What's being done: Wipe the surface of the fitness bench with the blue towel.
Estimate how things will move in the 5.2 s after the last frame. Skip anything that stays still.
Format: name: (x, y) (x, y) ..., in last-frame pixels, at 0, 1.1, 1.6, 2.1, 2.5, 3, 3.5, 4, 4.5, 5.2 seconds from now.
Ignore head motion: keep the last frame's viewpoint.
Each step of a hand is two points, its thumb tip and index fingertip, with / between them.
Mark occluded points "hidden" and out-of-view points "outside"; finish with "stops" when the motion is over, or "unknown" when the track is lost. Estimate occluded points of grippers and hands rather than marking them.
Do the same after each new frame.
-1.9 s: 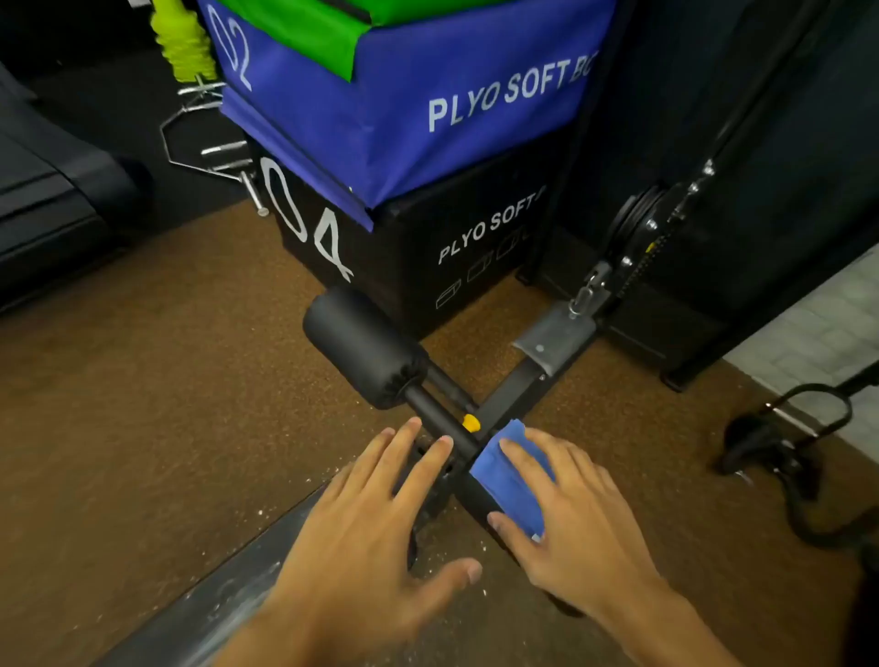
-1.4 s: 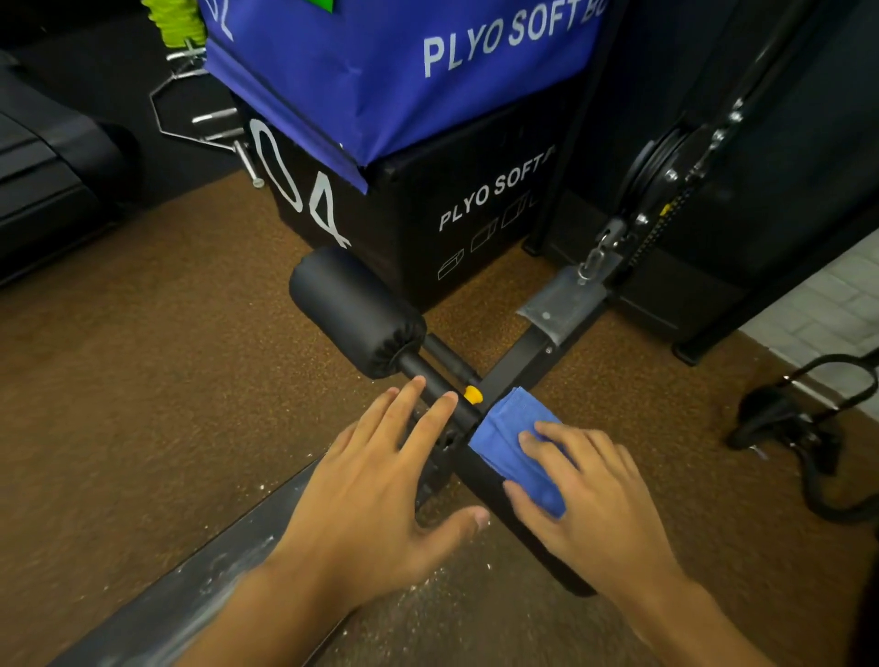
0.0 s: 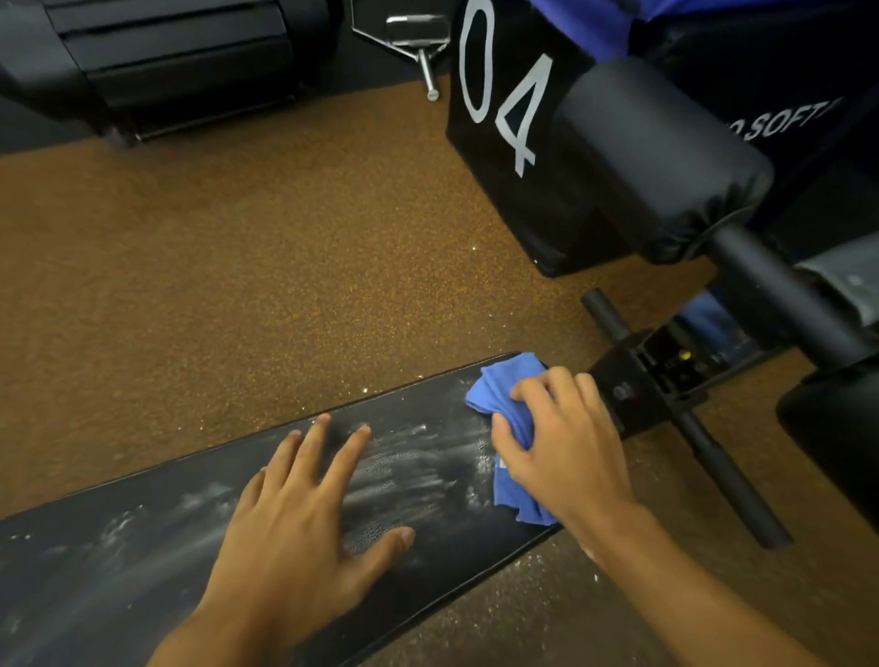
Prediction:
blue towel: (516, 419) (519, 396) (501, 390) (504, 401) (484, 397) (503, 418) (510, 428) (508, 411) (516, 395) (504, 444)
left hand: (418, 535)/(374, 421) (403, 565)/(361, 457) (404, 565)/(362, 456) (404, 566)/(363, 457) (403, 565)/(361, 457) (404, 562)/(361, 453) (353, 605)/(320, 480) (354, 592)/(318, 474) (353, 580)/(313, 471) (353, 581)/(313, 465)
right hand: (509, 410)/(526, 401) (503, 379)/(509, 335) (482, 385)/(483, 341) (492, 414)/(484, 364) (472, 405)/(465, 358) (495, 442)/(484, 386) (503, 450)/(491, 393) (503, 421)/(495, 367) (497, 391)/(505, 343) (500, 463)/(486, 405)

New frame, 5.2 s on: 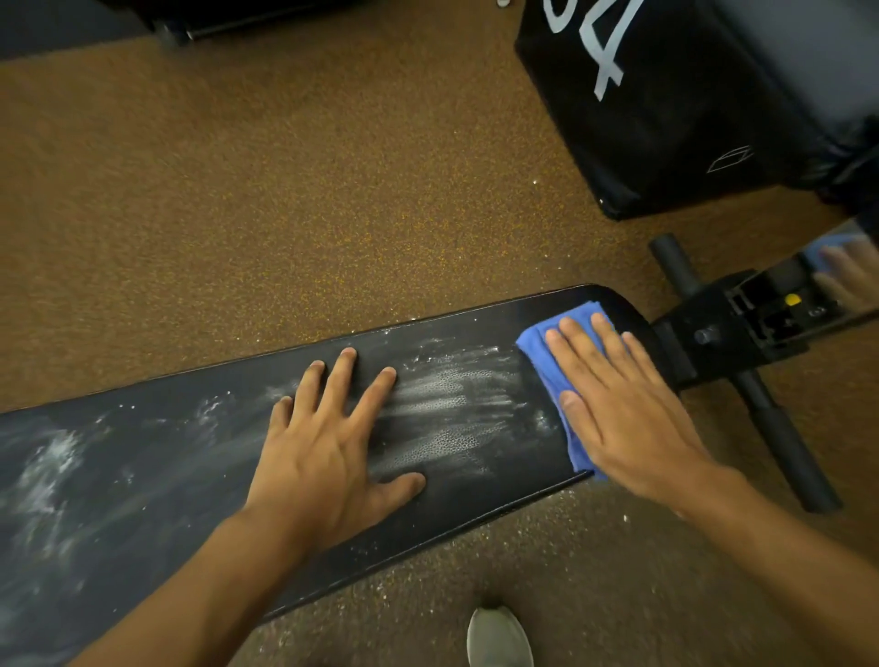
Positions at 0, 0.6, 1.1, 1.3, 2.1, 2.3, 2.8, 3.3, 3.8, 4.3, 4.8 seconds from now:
blue towel: (577, 374) (571, 346) (561, 359) (556, 389) (543, 396) (551, 363) (544, 358) (509, 347) (467, 370) (470, 374) (460, 377)
left hand: (427, 479)/(387, 373) (426, 481)/(389, 362) (428, 485)/(391, 364) (429, 486)/(389, 364) (429, 486)/(389, 364) (429, 487)/(388, 365) (427, 484)/(387, 363) (426, 481)/(387, 362) (424, 483)/(387, 363) (374, 496)/(328, 373) (375, 495)/(330, 373)
right hand: (571, 391)/(562, 334) (552, 345)/(559, 290) (539, 366)/(542, 309) (548, 409)/(535, 348) (535, 415)/(521, 354) (537, 367)/(538, 310) (526, 362)/(528, 305) (491, 354)/(490, 298) (456, 383)/(448, 326) (465, 391)/(449, 336) (455, 394)/(438, 340)

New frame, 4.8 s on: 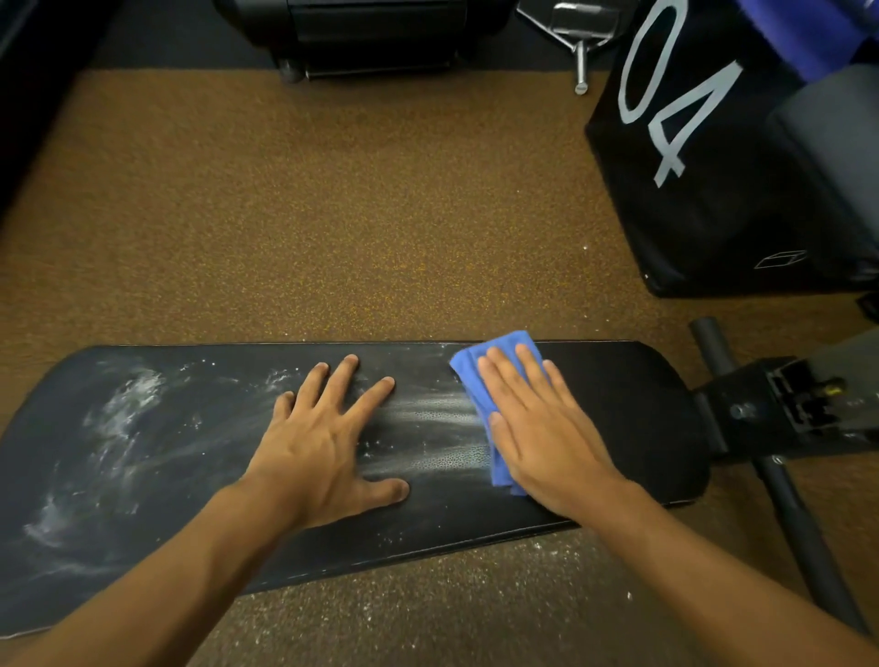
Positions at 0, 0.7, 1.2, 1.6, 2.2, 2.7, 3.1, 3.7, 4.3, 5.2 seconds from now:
blue towel: (504, 399) (491, 365) (451, 372) (448, 369) (478, 407) (485, 403) (487, 431) (502, 396) (455, 439) (428, 480)
left hand: (412, 486)/(390, 370) (411, 485)/(389, 370) (411, 485)/(389, 370) (412, 485)/(390, 370) (411, 485)/(389, 371) (412, 485)/(390, 372) (411, 485)/(391, 372) (411, 484)/(389, 372) (411, 486)/(389, 373) (361, 511)/(338, 388)
right hand: (498, 413)/(489, 362) (479, 364)/(480, 320) (447, 379)/(444, 332) (439, 372)/(440, 328) (477, 427)/(463, 378) (483, 420)/(472, 371) (487, 453)/(473, 401) (489, 400)/(497, 350) (450, 460)/(447, 402) (423, 511)/(413, 448)

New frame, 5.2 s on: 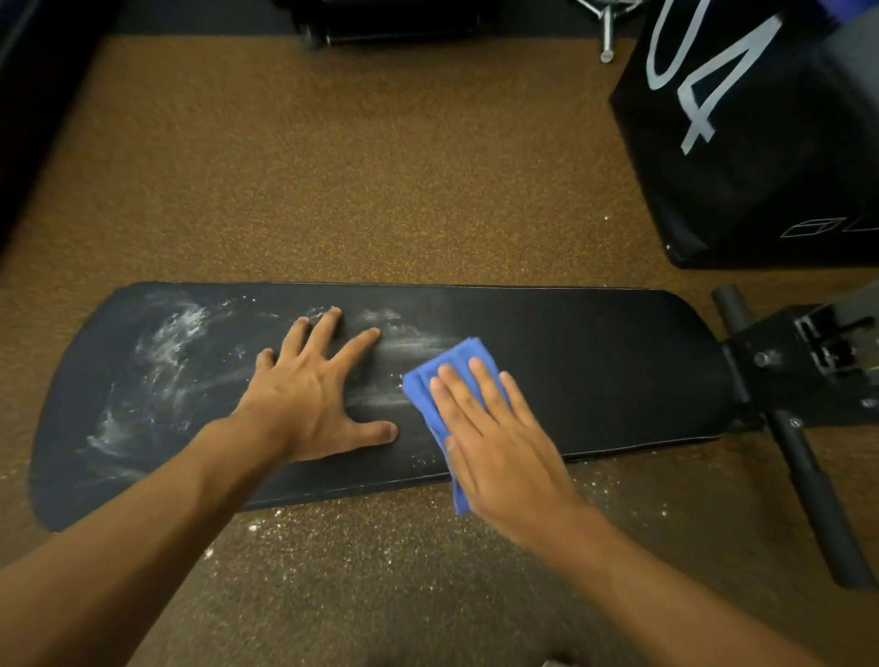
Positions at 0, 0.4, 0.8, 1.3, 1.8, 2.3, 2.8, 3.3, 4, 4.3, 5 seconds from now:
blue towel: (460, 408) (449, 415) (437, 398) (451, 421) (431, 411) (438, 380) (438, 360) (431, 358) (471, 328) (413, 360) (434, 313)
left hand: (398, 430)/(373, 323) (399, 430)/(374, 323) (399, 429)/(375, 323) (400, 428)/(375, 324) (366, 447)/(350, 336) (367, 448)/(349, 339) (368, 444)/(350, 336) (369, 442)/(350, 335) (366, 440)/(346, 331) stops
right hand: (456, 436)/(445, 380) (443, 440)/(435, 383) (428, 420)/(425, 365) (456, 451)/(436, 398) (433, 431)/(417, 382) (426, 394)/(421, 346) (417, 370)/(418, 323) (421, 374)/(421, 326) (463, 334)/(467, 295) (410, 382)/(402, 334) (411, 312)/(428, 281)

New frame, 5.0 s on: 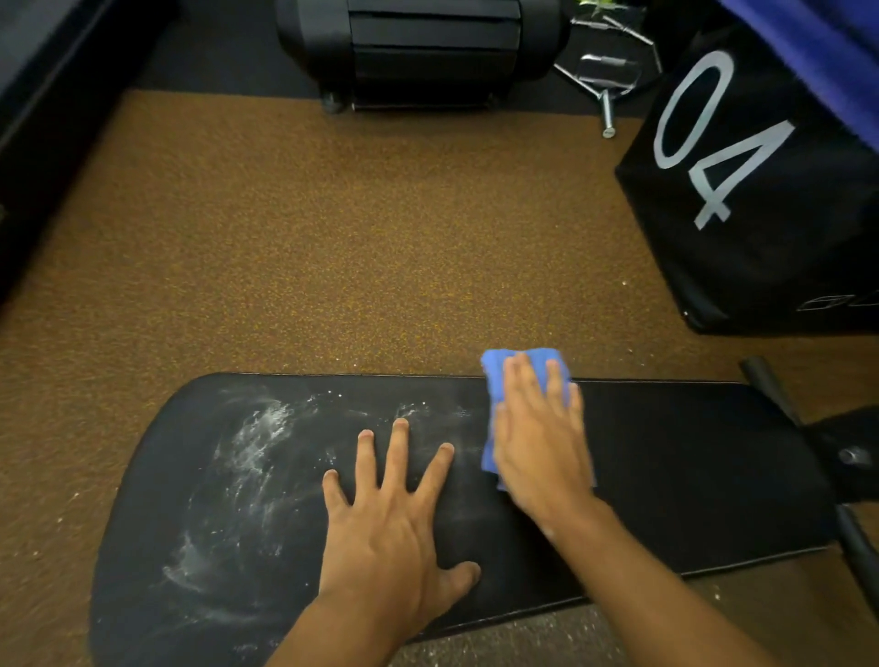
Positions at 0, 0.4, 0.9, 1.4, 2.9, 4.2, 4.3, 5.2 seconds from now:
blue towel: (526, 408) (501, 418) (507, 431) (478, 442) (452, 457) (417, 453) (449, 463) (476, 485)
left hand: (483, 562)/(451, 434) (482, 560)/(452, 434) (480, 563)/(446, 431) (382, 559)/(351, 420) stops
right hand: (505, 409)/(513, 372) (493, 422)/(493, 378) (494, 446)/(491, 396) (472, 464)/(462, 412) (452, 486)/(434, 434) (411, 481)/(401, 426) (453, 490)/(437, 438) (477, 510)/(463, 455)

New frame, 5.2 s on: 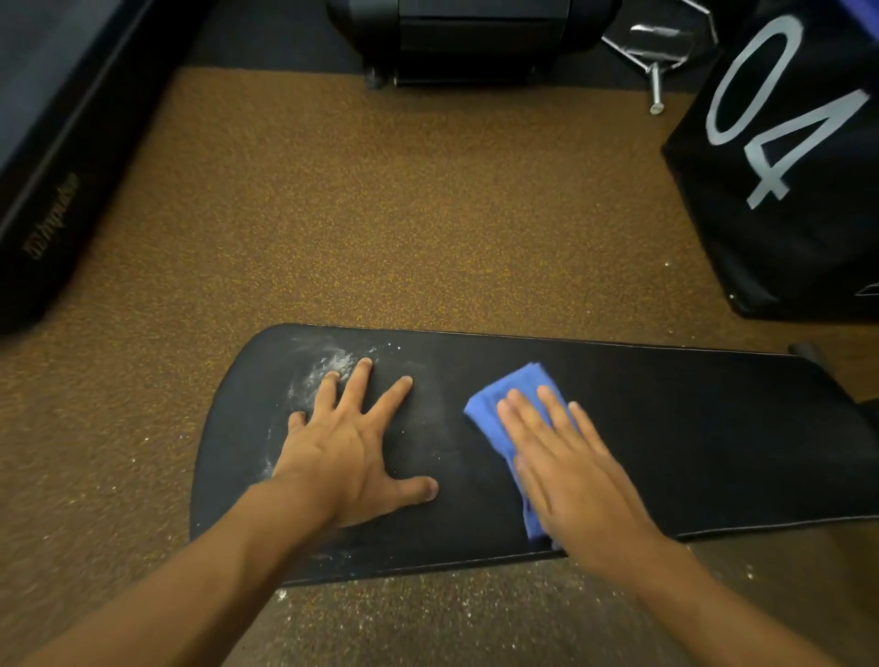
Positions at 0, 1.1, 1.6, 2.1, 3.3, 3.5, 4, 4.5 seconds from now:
blue towel: (526, 436) (463, 495) (467, 510) (482, 456) (414, 388) (445, 361) (408, 359) (363, 358)
left hand: (439, 486)/(411, 367) (391, 508)/(384, 384) (392, 506)/(385, 384) (388, 506)/(379, 383) (355, 482)/(324, 370) (356, 480)/(325, 370) (331, 485)/(275, 371) (334, 481)/(275, 374)
right hand: (528, 458)/(514, 409) (462, 536)/(446, 469) (478, 562)/(454, 492) (482, 486)/(467, 431) (411, 412)/(399, 368) (431, 361)/(433, 322) (388, 363)/(389, 318) (349, 365)/(346, 323)

